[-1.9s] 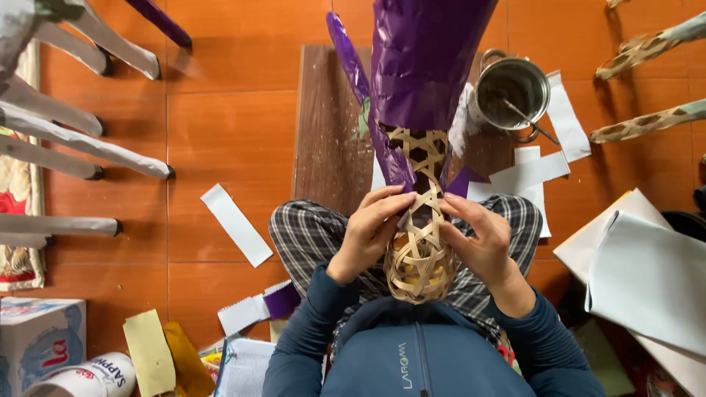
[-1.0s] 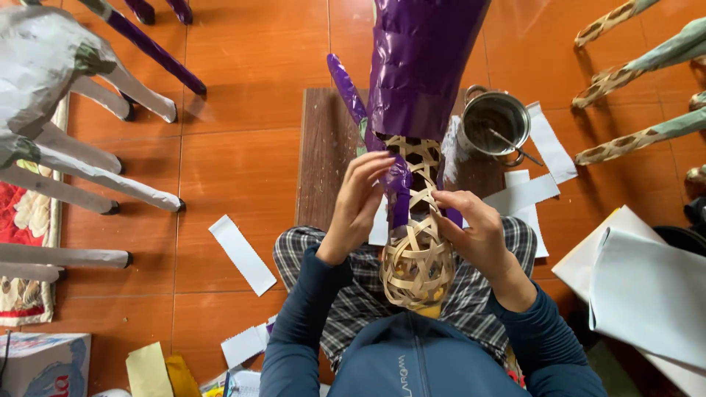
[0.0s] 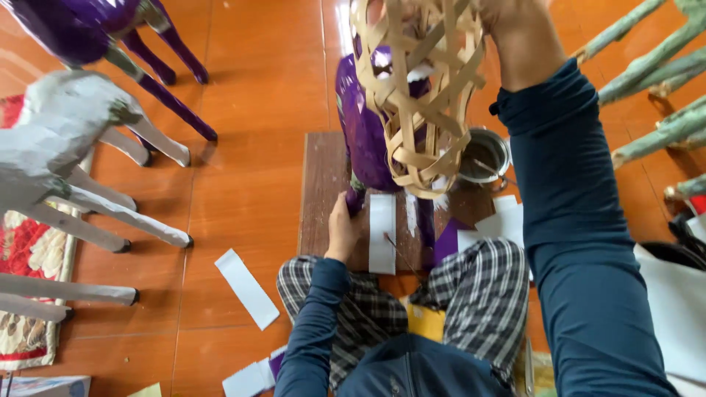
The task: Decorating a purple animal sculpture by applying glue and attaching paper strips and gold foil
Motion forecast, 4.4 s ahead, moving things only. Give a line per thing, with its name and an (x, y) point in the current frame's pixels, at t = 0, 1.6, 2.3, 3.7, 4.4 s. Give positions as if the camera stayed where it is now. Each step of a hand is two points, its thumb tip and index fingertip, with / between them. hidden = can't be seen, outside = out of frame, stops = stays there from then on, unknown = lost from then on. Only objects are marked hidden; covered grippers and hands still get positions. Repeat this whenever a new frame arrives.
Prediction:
purple horse sculpture with woven bamboo head: (373, 127) (371, 130) (371, 141) (410, 140) (492, 116)
left hand: (367, 210)/(352, 192) (360, 222)/(341, 194) (354, 224)/(340, 200) (329, 247)/(322, 233) (344, 200)/(312, 174)

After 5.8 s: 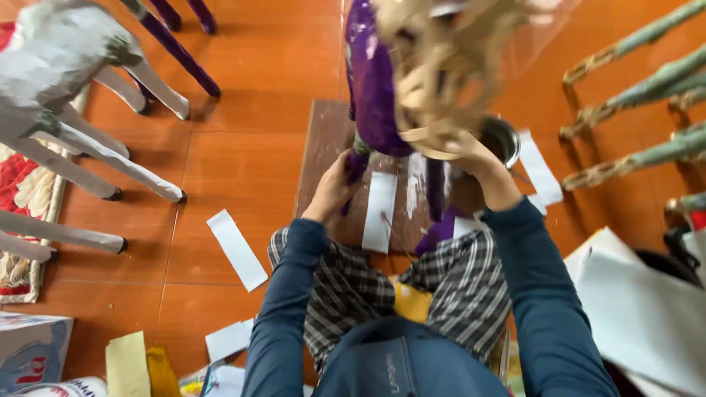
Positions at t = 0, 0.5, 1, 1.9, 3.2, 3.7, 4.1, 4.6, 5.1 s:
purple horse sculpture with woven bamboo head: (384, 94) (389, 113) (407, 66) stops
gold foil sheet: (161, 373) (161, 373) (161, 373) outside (260, 335) (362, 301) (359, 296) (400, 244) (456, 47)
left hand: (365, 187)/(354, 148) (361, 184)/(352, 147) (315, 218)/(307, 201) outside (242, 316)/(241, 308) (318, 270)/(321, 251) (337, 284)/(331, 251) (338, 193)/(348, 188) outside
right hand: (437, 139)/(422, 132) (414, 153)/(416, 136) (479, 213)/(482, 196) (492, 191)/(498, 210) (465, 203)/(464, 208) (358, 279)/(345, 255) (372, 259)/(360, 258) (446, 206)/(429, 201) outside

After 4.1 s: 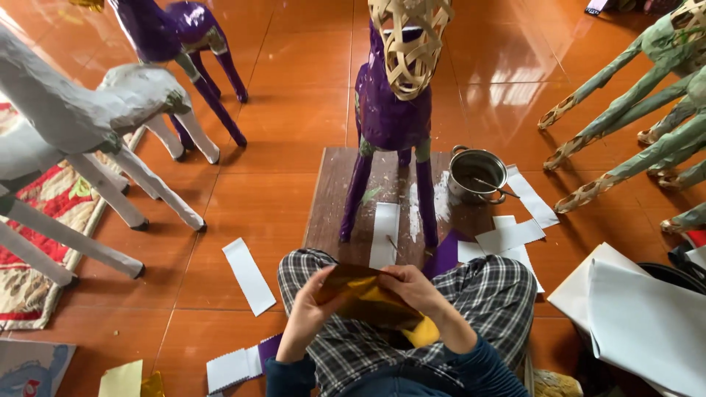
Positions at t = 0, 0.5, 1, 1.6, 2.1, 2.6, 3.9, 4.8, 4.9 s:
purple horse sculpture with woven bamboo head: (393, 108) (393, 108) (393, 108) (393, 108) (393, 108) (393, 108) (410, 124) (382, 122) (379, 122)
gold foil sheet: (366, 298) (403, 231) (426, 83) (418, 79) (414, 75) (414, 74) (421, 71) (396, 63) (390, 64)
left hand: (347, 300)/(342, 270) (347, 204)/(355, 198) (334, 47)/(340, 53) (382, 57)/(378, 63) (380, 54)/(384, 54) (376, 56)/(357, 33) (405, 26)/(420, 36) (359, 34)/(373, 38) (350, 37)/(368, 44)
right hand: (379, 280)/(368, 280) (436, 215)/(422, 212) (501, 33)/(507, 19) (432, 60)/(443, 32) (430, 55)/(438, 42) (448, 41)/(443, 35) (437, 42)/(432, 24) (386, 91)/(395, 92) (390, 91)/(392, 91)

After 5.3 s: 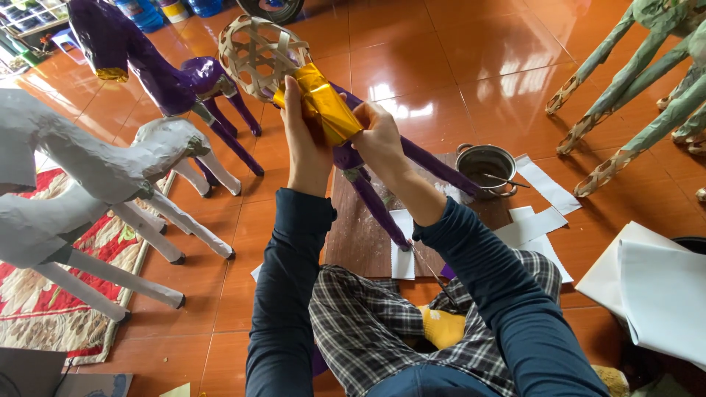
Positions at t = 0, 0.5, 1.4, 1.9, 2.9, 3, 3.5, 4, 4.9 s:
purple horse sculpture with woven bamboo head: (349, 150) (347, 153) (330, 154) (330, 195) (330, 202) stops
gold foil sheet: (323, 106) (320, 107) (319, 185) (347, 265) (344, 270) (344, 269) (340, 266) stops
left hand: (286, 81)/(306, 80) (277, 79)/(292, 86) (277, 191)/(307, 164) (310, 283)/(313, 237) (309, 298)/(306, 254) (310, 298)/(304, 253) (310, 294)/(294, 257) (311, 295)/(310, 248) (307, 291)/(316, 245)
right hand: (339, 129)/(346, 126) (348, 129)/(353, 103) (340, 211)/(347, 178) (368, 300)/(377, 246) (380, 288)/(375, 286) (370, 283)/(372, 278) (361, 280)/(367, 272) (354, 267)/(358, 272) (369, 314)/(359, 303)

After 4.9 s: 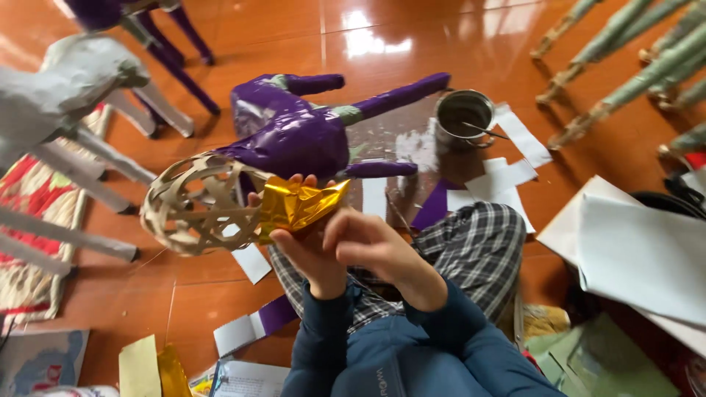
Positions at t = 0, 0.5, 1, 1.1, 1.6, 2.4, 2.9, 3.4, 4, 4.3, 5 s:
purple horse sculpture with woven bamboo head: (296, 138) (299, 134) (281, 143) (281, 140) (278, 138) (268, 138) stops
gold foil sheet: (300, 205) (302, 202) (289, 205) (285, 205) (282, 203) (274, 202) stops
left hand: (266, 234)/(276, 186) (271, 231)/(271, 184) (255, 236)/(242, 193) (252, 236)/(240, 194) (252, 234)/(240, 192) (243, 229)/(234, 191) (245, 228)/(236, 190) (237, 227)/(232, 188) (239, 227)/(233, 191) (244, 228)/(234, 191) (247, 227)/(234, 190)
right hand: (331, 257)/(320, 246) (333, 256)/(315, 238) (308, 216)/(309, 208) (306, 215)/(306, 205) (300, 212)/(309, 205) (302, 205)/(293, 174) (299, 203)/(299, 177) (306, 199)/(300, 183) (292, 197)/(296, 191) (295, 200)/(300, 200) (303, 211)/(301, 201)

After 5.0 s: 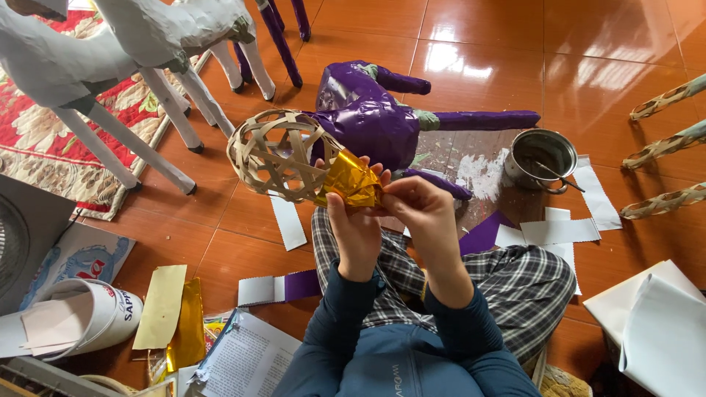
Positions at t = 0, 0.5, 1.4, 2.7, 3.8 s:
purple horse sculpture with woven bamboo head: (368, 124) (372, 122) (373, 116) (482, 120) (478, 127)
gold foil sheet: (352, 181) (355, 180) (358, 170) (495, 62) (478, 73)
left hand: (327, 198)/(320, 161) (335, 198)/(325, 163) (335, 179)/(341, 147) (488, 33)/(501, 22) (463, 99)/outside
right hand: (381, 199)/(382, 189) (377, 195)/(384, 178) (383, 178)/(389, 135) outside outside

